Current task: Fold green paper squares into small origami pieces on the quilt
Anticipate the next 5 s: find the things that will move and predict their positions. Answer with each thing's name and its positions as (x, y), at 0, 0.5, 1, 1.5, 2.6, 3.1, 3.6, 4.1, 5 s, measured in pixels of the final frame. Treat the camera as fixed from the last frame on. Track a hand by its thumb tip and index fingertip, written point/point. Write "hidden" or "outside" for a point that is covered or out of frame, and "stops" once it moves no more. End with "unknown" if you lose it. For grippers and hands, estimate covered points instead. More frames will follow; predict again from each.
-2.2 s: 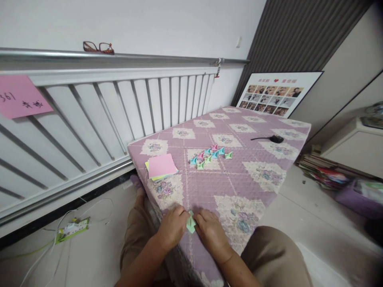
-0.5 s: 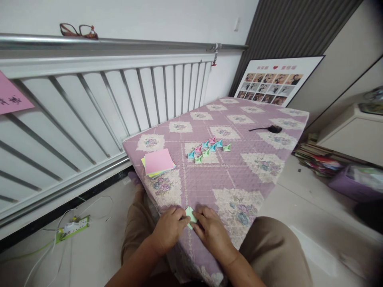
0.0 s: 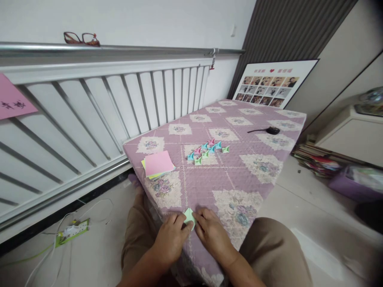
left hand: (186, 232)/(194, 222) (188, 234)/(194, 224) (187, 236)/(193, 225) (189, 237)/(193, 225) (192, 240)/(192, 229) (187, 237)/(189, 232) (189, 239)/(192, 228) (187, 239)/(193, 227) (185, 239)/(193, 228)
right hand: (197, 222)/(191, 215) (195, 217)/(188, 211) (198, 221)/(190, 213) (201, 230)/(192, 220) (184, 239)/(183, 214) (183, 231)/(184, 209) (192, 231)/(188, 212) (195, 222)/(189, 211) (192, 216)/(194, 199)

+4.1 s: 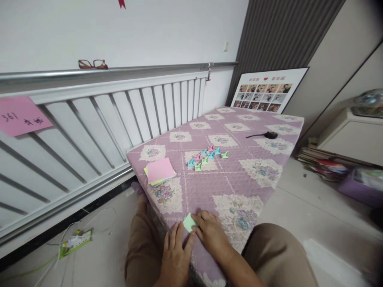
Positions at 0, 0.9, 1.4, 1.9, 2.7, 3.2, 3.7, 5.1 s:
left hand: (189, 244)/(194, 232) (187, 245)/(194, 233) (189, 245)/(194, 234) (190, 244)/(194, 233) (188, 244)/(194, 233) (189, 244)/(194, 233) (187, 244)/(194, 233) (187, 226)/(189, 229)
right hand: (196, 227)/(190, 217) (193, 220)/(194, 204) (186, 217)/(190, 202) (192, 217)/(192, 203) (190, 210)/(192, 202) (195, 225)/(193, 208) (200, 220)/(196, 220) (195, 228)/(191, 225)

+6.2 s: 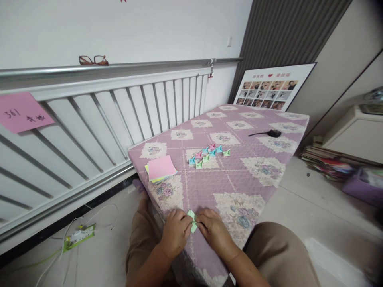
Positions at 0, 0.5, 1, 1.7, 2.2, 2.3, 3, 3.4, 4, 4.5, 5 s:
left hand: (190, 223)/(193, 223) (190, 223)/(193, 224) (190, 223)/(193, 224) (186, 218)/(187, 223) (183, 217)/(183, 221) (184, 216)/(182, 221) (185, 216)/(182, 218) (184, 216)/(182, 219) (185, 216)/(186, 215) (190, 220)/(195, 217) (189, 220)/(194, 216)
right hand: (198, 221)/(196, 224) (197, 223)/(192, 218) (198, 222)/(194, 220) (197, 217)/(198, 221) (197, 215)/(198, 220) (197, 215)/(199, 219) (196, 214)/(198, 218) (196, 214)/(198, 218) (197, 214)/(199, 217) (197, 214)/(199, 217) (197, 225)/(190, 217)

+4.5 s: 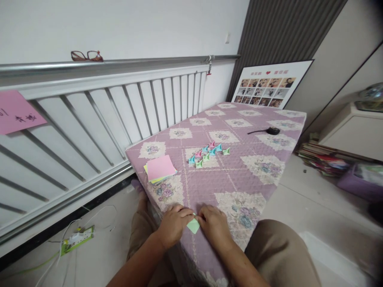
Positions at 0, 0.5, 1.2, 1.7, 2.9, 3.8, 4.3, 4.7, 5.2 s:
light green folded paper: (193, 225) (192, 226) (192, 222) (193, 221) (195, 219) (202, 226) (202, 227) (201, 228) (203, 230)
left hand: (192, 222)/(197, 218) (191, 222)/(195, 217) (183, 228)/(188, 222) (185, 226)/(189, 223) unknown
right hand: (199, 215)/(200, 218) (198, 226)/(192, 219) (200, 233)/(192, 220) (203, 230)/(196, 207) (199, 218)/(194, 219) (208, 224)/(206, 227) (207, 221)/(206, 225) (207, 221)/(208, 228) (209, 225)/(209, 231)

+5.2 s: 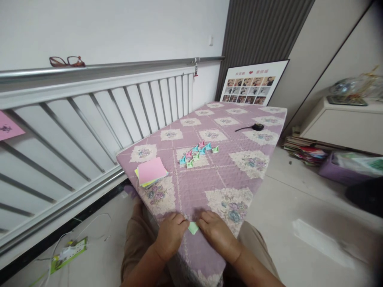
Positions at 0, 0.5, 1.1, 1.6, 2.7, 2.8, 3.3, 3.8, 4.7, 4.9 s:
light green folded paper: (193, 228) (193, 229) (193, 228) (191, 227) (193, 225) (192, 226) (190, 227) (191, 228) (190, 239) (191, 240)
left hand: (187, 226)/(187, 226) (186, 227)/(188, 226) (187, 236)/(194, 226) (186, 236)/(192, 225) (191, 235)/(193, 227) (191, 236)/(194, 227) (185, 237)/(193, 228) (188, 226)/(188, 220) (186, 233)/(188, 236) (186, 230)/(190, 231)
right hand: (199, 223)/(200, 229) (198, 223)/(199, 229) (202, 226)/(196, 225) (194, 215)/(192, 203) (199, 216)/(199, 203) (200, 216)/(199, 203) (195, 222)/(193, 224) (197, 223)/(192, 220) (194, 235)/(195, 241) (193, 235)/(198, 244)

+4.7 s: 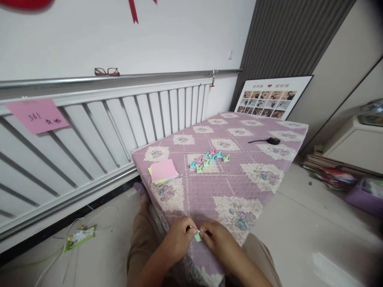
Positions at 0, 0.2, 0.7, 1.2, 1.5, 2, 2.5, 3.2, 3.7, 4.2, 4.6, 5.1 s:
light green folded paper: (197, 236) (199, 236) (200, 239) (202, 231) (205, 230) (201, 229) (200, 229) (197, 229) (193, 227) (195, 228) (195, 227) (196, 232)
left hand: (194, 230)/(196, 233) (195, 227)/(198, 229) (197, 225)/(199, 228) (198, 233)/(195, 237) (201, 236)/(203, 238) (195, 232)/(195, 237) (194, 231)/(195, 235) (191, 227)/(194, 226) (194, 229)/(196, 223) (194, 232)/(198, 225) (195, 231)/(200, 225) (197, 230)/(201, 226)
right hand: (202, 232)/(202, 238) (201, 232)/(205, 241) (201, 230)/(207, 240) (204, 229)/(206, 236) (206, 227)/(206, 233) (203, 229)/(205, 233) (204, 230)/(205, 232) (200, 227)/(200, 227) (197, 230)/(198, 234) (195, 232)/(198, 238) stops

